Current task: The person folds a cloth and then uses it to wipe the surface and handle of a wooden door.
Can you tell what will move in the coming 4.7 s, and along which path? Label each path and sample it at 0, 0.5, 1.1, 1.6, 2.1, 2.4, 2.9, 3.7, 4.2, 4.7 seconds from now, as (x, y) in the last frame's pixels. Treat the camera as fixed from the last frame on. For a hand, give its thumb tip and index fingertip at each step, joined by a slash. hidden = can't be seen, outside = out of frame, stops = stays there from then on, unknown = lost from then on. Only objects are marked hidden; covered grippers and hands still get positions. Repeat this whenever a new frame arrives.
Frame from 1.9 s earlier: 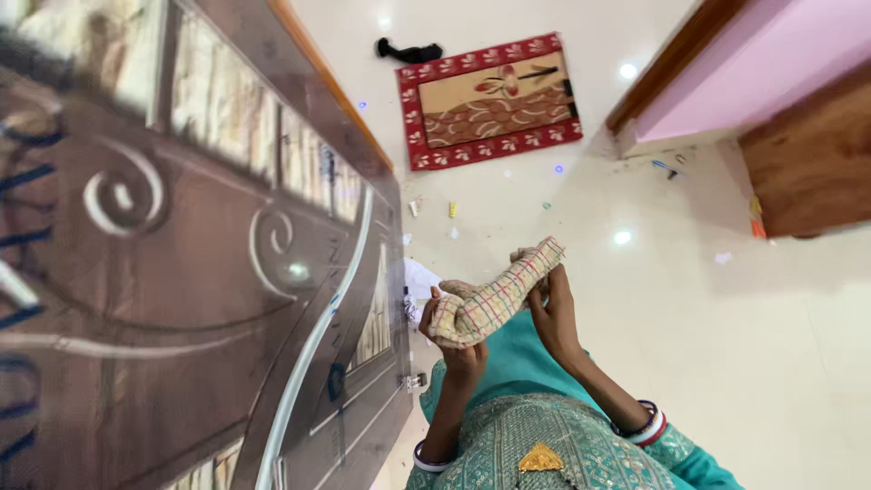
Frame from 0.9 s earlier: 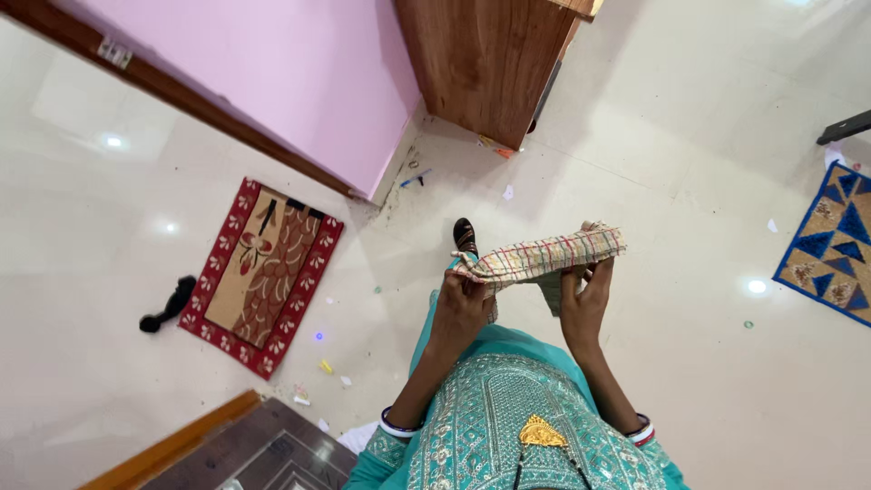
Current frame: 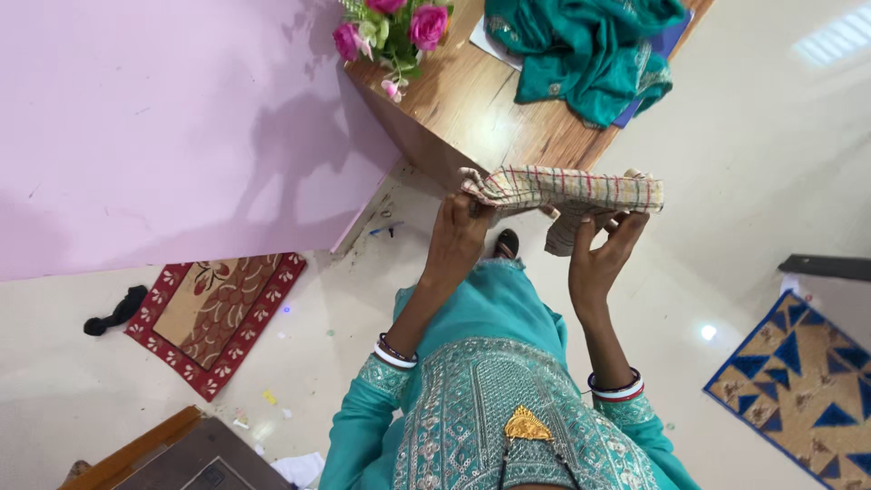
beige checkered cloth: (565, 192) (517, 88) (493, 118) (489, 106) (510, 119) (547, 86) outside (556, 113) (589, 73) (621, 82)
left hand: (484, 218)/(491, 195) (509, 147)/(489, 117) (466, 161)/(452, 130) (474, 146)/(459, 116) (506, 92)/(497, 60) (521, 104)/(512, 79) outside (510, 174)/(525, 155) (469, 104)/(466, 97) (451, 65)/(457, 62)
right hand: (588, 214)/(640, 189) (539, 125)/(538, 94) (477, 150)/(464, 116) (481, 127)/(477, 92) (537, 104)/(553, 94) (589, 55)/(605, 36) outside (618, 165)/(606, 137) (687, 62)/(684, 45) (807, 54)/(822, 47)

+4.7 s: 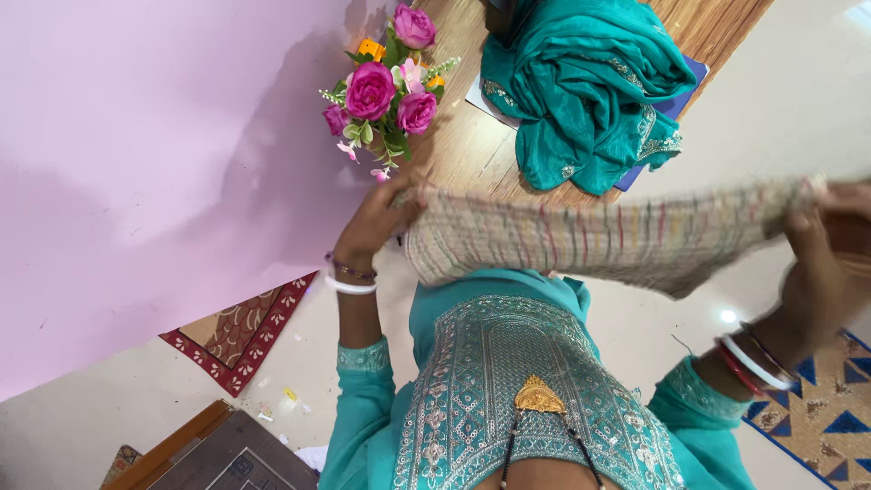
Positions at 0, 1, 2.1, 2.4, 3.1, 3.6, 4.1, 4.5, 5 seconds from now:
beige checkered cloth: (599, 238) (587, 167) (537, 181) (536, 202) (534, 207) (525, 206) (520, 196) (490, 191) (480, 194)
left hand: (430, 207)/(437, 197) (519, 204)/(582, 197) (470, 205)/(470, 195) (485, 202)/(490, 185) (491, 195)/(493, 176) (468, 204)/(478, 172) (460, 191)/(451, 162) (463, 217)/(465, 202) (438, 235)/(442, 222)
right hand: (789, 227)/(804, 225) (608, 193)/(621, 119) (580, 201)/(561, 174) (586, 194)/(569, 174) (581, 204)/(575, 191) (578, 247)/(570, 232) (572, 196)/(572, 188) (466, 215)/(466, 181) (451, 223)/(443, 201)

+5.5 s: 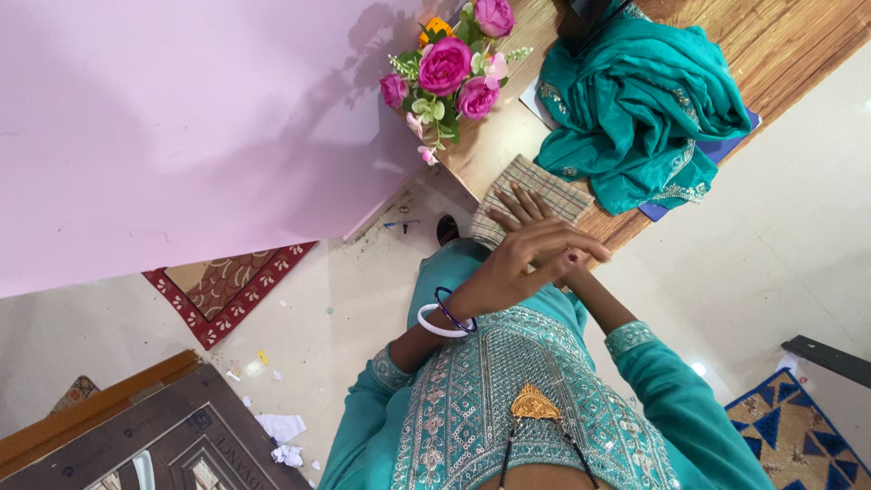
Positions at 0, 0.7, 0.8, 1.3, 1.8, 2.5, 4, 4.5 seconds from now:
beige checkered cloth: (531, 204) (562, 204) (552, 208) (563, 222) (573, 259) (577, 323) outside outside
left hand: (581, 263)/(601, 253) outside outside outside outside outside (647, 176)/(636, 160) (644, 176)/(634, 161)
right hand: (504, 231)/(491, 202) (525, 234)/(520, 200) (510, 235)/(515, 197) (513, 246)/(527, 205) (535, 281)/(537, 243) (576, 329)/(589, 307) (721, 12)/outside outside

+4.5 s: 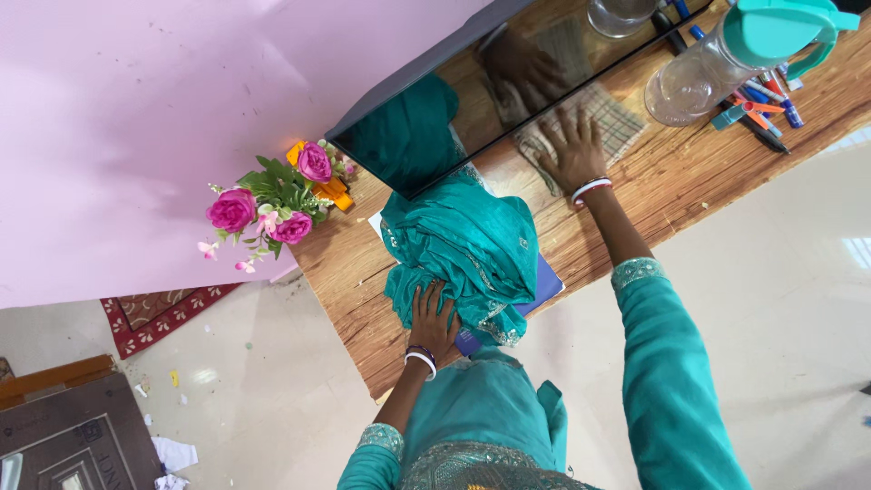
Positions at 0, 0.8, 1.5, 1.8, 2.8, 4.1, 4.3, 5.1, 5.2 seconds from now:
beige checkered cloth: (580, 136) (567, 176) (646, 216) (603, 242) (580, 174) (585, 126) (573, 170) (594, 189) (596, 174)
left hand: (456, 315)/(451, 300) (455, 311)/(451, 297) (454, 313)/(450, 298) (451, 314)/(449, 298) (454, 315)/(449, 300) (531, 248)/(530, 223) stops
right hand: (538, 156)/(542, 122) (535, 207)/(532, 177) (589, 227)/(602, 199) (559, 253)/(569, 223) (542, 191)/(554, 159) (552, 163)/(541, 137) (563, 197)/(545, 177) (580, 224)/(561, 201) (578, 206)/(563, 182)

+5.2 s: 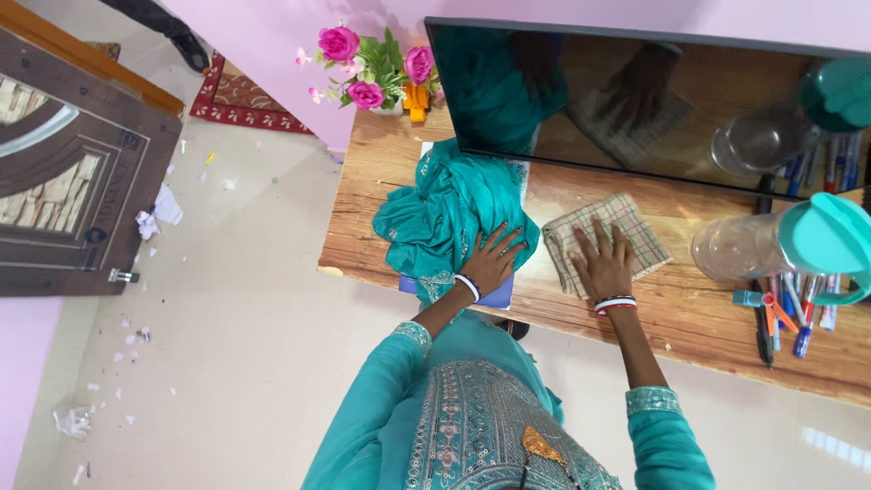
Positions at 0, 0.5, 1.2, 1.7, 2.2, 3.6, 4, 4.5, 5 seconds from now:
beige checkered cloth: (604, 244) (614, 245) (629, 294) (602, 298) (640, 335) (693, 273) (697, 200) (668, 267) (689, 270)
clear jug with teal lid: (773, 245) (773, 245) (773, 245) (773, 245) (773, 245) (616, 215) (559, 208) (564, 204) (569, 201)
left hand: (512, 263)/(523, 244) (514, 264)/(525, 244) (500, 318)/(515, 299) (516, 332)/(520, 302) (544, 328)/(538, 297) (655, 246)/(602, 191) (584, 238)/(529, 193) (587, 237)/(530, 196) (627, 302)/(615, 266)
right hand: (570, 255)/(576, 229) (570, 258)/(586, 229) (576, 295)/(608, 269) (545, 326)/(573, 285) (607, 361)/(604, 331) (646, 298)/(661, 262) (659, 217)/(679, 184) (636, 298)/(639, 260) (649, 315)/(649, 274)

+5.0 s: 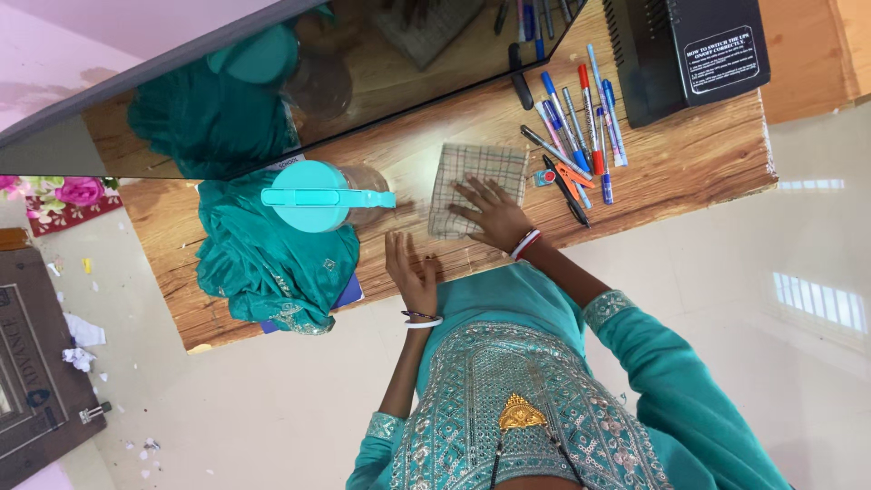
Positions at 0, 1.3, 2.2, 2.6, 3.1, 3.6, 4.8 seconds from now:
beige checkered cloth: (478, 189) (589, 284) (660, 214) (623, 122) (598, 25) (603, 101) (670, 171)
bunch of pens: (577, 136) (575, 140) (545, 138) (528, 151) (531, 144) (527, 146) (540, 142)
left hand: (427, 256)/(396, 233) (609, 180)/(614, 141) (557, 223)/(589, 174) (552, 217)/(569, 168) (553, 212)/(569, 162) (550, 212)/(568, 165) (547, 182)/(515, 143)
right hand: (467, 245)/(444, 213) (596, 293)/(596, 280) (661, 220)/(672, 208) (589, 134)/(605, 103) (565, 59)/(566, 26) (587, 128)/(597, 92) (627, 188)/(648, 157)

